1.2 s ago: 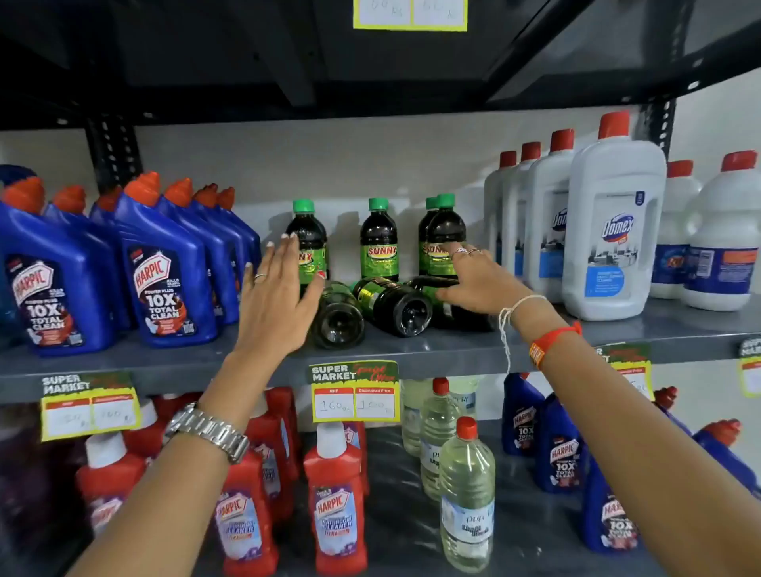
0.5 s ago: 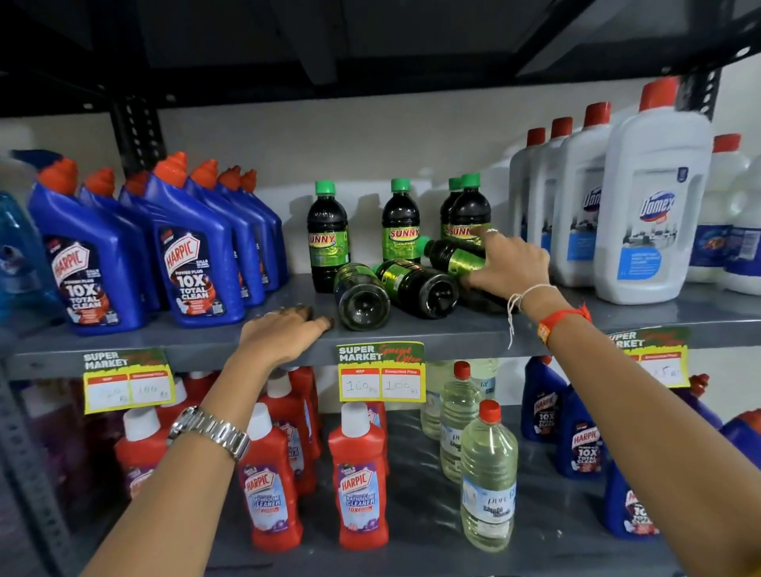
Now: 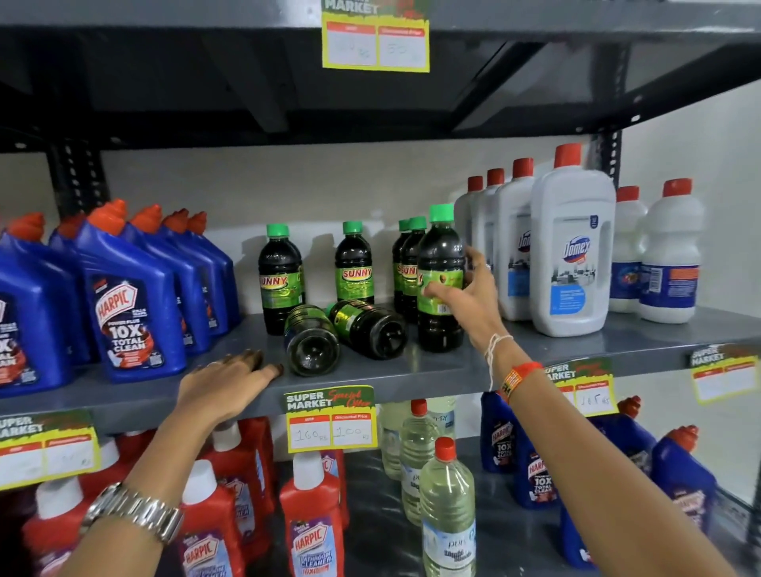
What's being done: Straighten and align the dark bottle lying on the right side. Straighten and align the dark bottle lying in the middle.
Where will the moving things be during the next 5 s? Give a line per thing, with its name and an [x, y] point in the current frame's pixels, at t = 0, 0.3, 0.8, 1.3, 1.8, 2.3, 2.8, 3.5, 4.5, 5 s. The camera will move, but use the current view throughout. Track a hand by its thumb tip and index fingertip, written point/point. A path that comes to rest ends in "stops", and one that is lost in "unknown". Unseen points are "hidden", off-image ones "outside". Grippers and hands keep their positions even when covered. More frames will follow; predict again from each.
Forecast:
dark Sunny bottle with green cap: [367, 327] [367, 327] [367, 327] [367, 327] [367, 327] [367, 328] [364, 268] [364, 292] stops
left hand: [260, 371]/[270, 354] [264, 372]/[269, 354] [270, 369]/[268, 356] [264, 374]/[272, 358] [269, 380]/[269, 360] [277, 368]/[257, 350] [277, 369]/[259, 350] [276, 370]/[256, 353] [274, 369]/[254, 358] [257, 377]/[235, 360]
right hand: [423, 292]/[453, 250] [415, 300]/[452, 263] [439, 320]/[457, 286] [417, 312]/[455, 287] [348, 296]/[352, 253] [347, 319]/[362, 303] [344, 284]/[381, 239] [338, 319]/[392, 259] [352, 313]/[387, 279] [266, 298]/[283, 273]

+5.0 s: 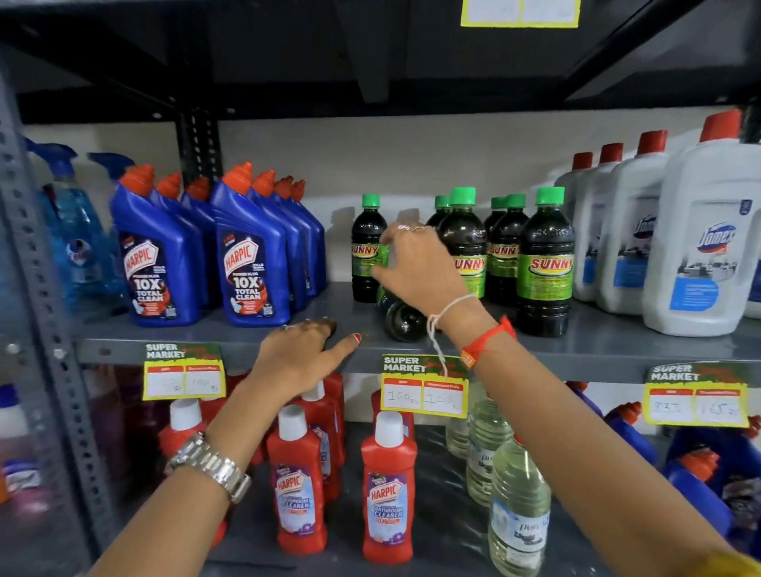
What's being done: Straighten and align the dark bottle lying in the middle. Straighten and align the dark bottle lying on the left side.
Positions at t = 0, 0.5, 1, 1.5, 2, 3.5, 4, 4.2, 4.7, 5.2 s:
dark Sunny bottle with green cap: [402, 312] [401, 312] [370, 253] [363, 265] [362, 264] [372, 263] stops
left hand: [358, 336]/[333, 319] [356, 338]/[333, 330] [355, 339]/[335, 322] [356, 338]/[333, 326] [355, 338]/[334, 328] [381, 314]/[359, 284] [382, 315]/[348, 281] [370, 322]/[323, 281] [363, 339]/[324, 335] [363, 339]/[326, 334]
right hand: [372, 264]/[386, 241] [366, 288]/[385, 272] [347, 247]/[384, 210] [330, 284]/[386, 239] [323, 287]/[377, 266] [441, 311]/[472, 281] [443, 308]/[482, 271] [504, 289]/[543, 269] [520, 322]/[562, 287] [514, 319]/[557, 290]

